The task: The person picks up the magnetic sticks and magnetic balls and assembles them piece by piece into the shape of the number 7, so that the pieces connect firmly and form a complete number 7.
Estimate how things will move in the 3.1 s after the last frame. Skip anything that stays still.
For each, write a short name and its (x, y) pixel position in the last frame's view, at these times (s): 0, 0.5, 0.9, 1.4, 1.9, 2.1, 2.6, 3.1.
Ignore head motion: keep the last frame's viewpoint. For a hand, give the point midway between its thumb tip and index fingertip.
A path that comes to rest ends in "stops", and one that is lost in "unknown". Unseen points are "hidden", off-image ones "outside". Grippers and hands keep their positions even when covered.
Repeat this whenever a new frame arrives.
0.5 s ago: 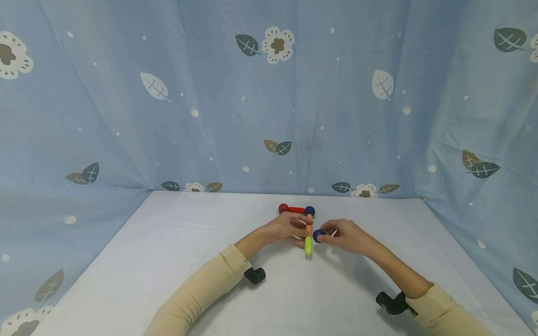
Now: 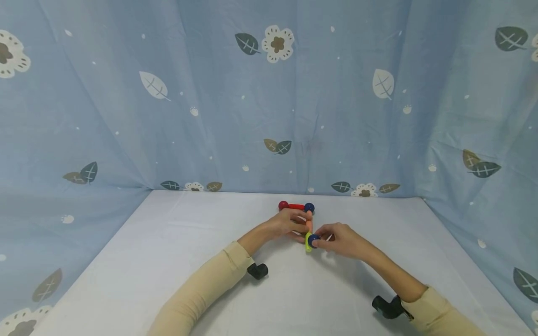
blue magnetic ball: (314, 241) (308, 248) (311, 256) stops
right hand: (313, 245) (308, 252) (310, 259) stops

